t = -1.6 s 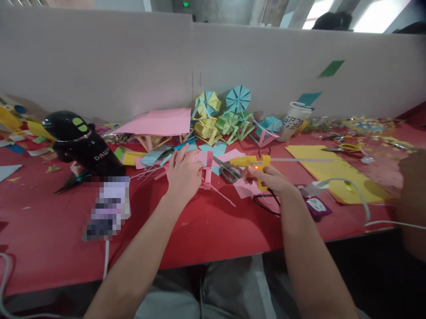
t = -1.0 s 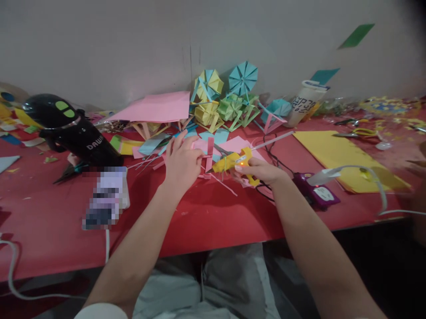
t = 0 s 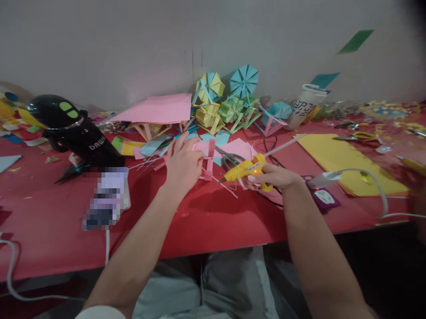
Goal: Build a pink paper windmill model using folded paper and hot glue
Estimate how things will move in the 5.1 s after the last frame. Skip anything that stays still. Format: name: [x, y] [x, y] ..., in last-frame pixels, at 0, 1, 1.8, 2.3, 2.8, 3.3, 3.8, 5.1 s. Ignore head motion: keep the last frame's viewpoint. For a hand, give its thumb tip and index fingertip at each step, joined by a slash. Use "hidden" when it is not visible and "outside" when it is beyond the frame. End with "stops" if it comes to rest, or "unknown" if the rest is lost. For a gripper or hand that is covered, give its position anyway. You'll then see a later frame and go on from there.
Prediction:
yellow hot glue gun: [249, 168] [270, 150] stops
right hand: [248, 179]/[253, 185] [270, 165]/[279, 163] [211, 157]/[210, 159] [211, 162]/[206, 161] [212, 162]/[205, 161] [213, 164]/[206, 163] [212, 177]/[220, 168] [209, 171]/[213, 172]

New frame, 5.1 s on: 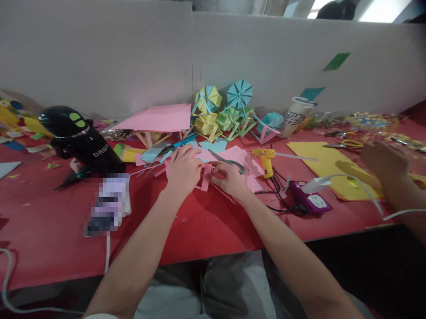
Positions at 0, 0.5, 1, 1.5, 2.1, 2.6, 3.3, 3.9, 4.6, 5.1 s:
pink paper windmill model: [202, 172] [202, 172] [202, 172] [202, 172] [201, 173] [201, 174] [201, 174] [192, 168] stops
left hand: [199, 164]/[203, 168] [200, 165]/[203, 170] [199, 165]/[204, 169] [200, 165]/[204, 170] [199, 166]/[204, 169] [199, 166]/[205, 170] [199, 166]/[205, 169] [172, 172]/[169, 153] [178, 170]/[174, 170] [177, 167]/[176, 168]
right hand: [209, 177]/[212, 178] [208, 175]/[210, 177] [205, 168]/[207, 167] [204, 167]/[207, 168] [205, 167]/[207, 168] [205, 167]/[206, 168] [206, 168]/[207, 167] [212, 166]/[210, 164] [213, 165]/[212, 163] [214, 166]/[214, 165]

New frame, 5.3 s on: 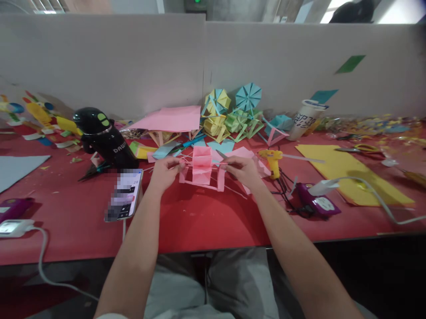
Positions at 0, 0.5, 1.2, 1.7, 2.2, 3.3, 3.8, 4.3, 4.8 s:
pink paper windmill model: [202, 167] [203, 168] [203, 167] [202, 167] [221, 149] [273, 109] [273, 107] stops
left hand: [185, 164]/[185, 165] [187, 166]/[186, 167] [188, 163]/[185, 163] [186, 164]/[184, 165] [181, 154]/[178, 149] [197, 167]/[197, 165] [195, 180]/[197, 193] [120, 199]/[117, 188] [125, 198]/[127, 189]
right hand: [222, 166]/[222, 165] [223, 166]/[224, 166] [222, 165]/[223, 165] [222, 166]/[222, 166] [240, 152]/[239, 154] [278, 103]/[279, 105] [281, 99]/[270, 109] [207, 177]/[207, 176] [198, 180]/[201, 191]

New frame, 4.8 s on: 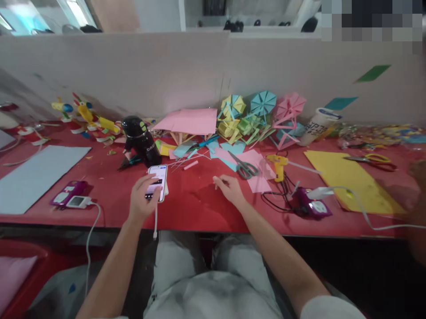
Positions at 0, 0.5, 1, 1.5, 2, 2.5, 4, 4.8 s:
pink paper sheet: [189, 121] [189, 121] [188, 120] [190, 128] [197, 176] [204, 175] [222, 177] [226, 182]
left hand: [159, 186]/[159, 179] [201, 192]/[206, 185] [202, 201]/[210, 193] [197, 183]/[195, 173] [198, 190]/[194, 181] [190, 180]/[189, 175] [220, 162]/[216, 158] [216, 159]/[214, 157]
right hand: [214, 176]/[215, 185] [205, 135]/[202, 128] [211, 129]/[208, 131] [207, 139]/[209, 142] [236, 176]/[236, 165] unknown

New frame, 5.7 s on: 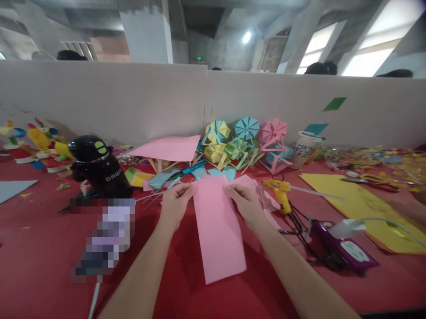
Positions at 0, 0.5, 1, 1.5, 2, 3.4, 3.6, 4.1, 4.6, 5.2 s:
pink paper sheet: [218, 227] [232, 242] [218, 231] [206, 216] [209, 219] [196, 229] [198, 229] [190, 219] [202, 228] [218, 204]
left hand: [199, 187]/[197, 187] [208, 208]/[207, 206] [196, 200]/[194, 202] [182, 192]/[182, 193] [195, 202]/[198, 201] [204, 209]/[207, 211] [206, 208]/[208, 212] [195, 201]/[198, 204] [207, 206]/[208, 207] [187, 199]/[187, 200]
right hand: [225, 186]/[226, 197] [215, 209]/[219, 216] [219, 215]/[221, 219] [223, 204]/[232, 209] [224, 203]/[225, 205] [216, 207]/[218, 212] [215, 210]/[212, 211] [228, 196]/[226, 198] [214, 206]/[212, 209] [240, 185]/[236, 186]

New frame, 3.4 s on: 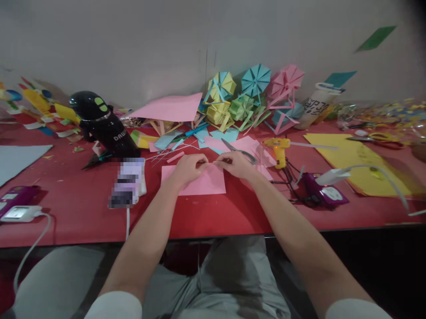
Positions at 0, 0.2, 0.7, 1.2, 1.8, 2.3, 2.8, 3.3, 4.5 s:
pink paper sheet: [198, 180] [200, 180] [193, 173] [203, 178] [218, 160] [212, 156] [211, 156] [210, 151] [211, 155]
left hand: [205, 165]/[207, 166] [206, 163]/[208, 167] [196, 158]/[199, 161] [207, 161]/[208, 163] [189, 156]/[189, 157] [163, 170]/[142, 151] [183, 153]/[175, 132] [202, 141]/[202, 144] [199, 149]/[201, 150]
right hand: [215, 162]/[217, 167] [215, 164]/[212, 166] [227, 152]/[225, 155] [214, 160]/[212, 164] [239, 142]/[236, 143] [237, 142]/[234, 144] [232, 144]/[230, 147] [231, 141]/[230, 142] [225, 143]/[228, 153]

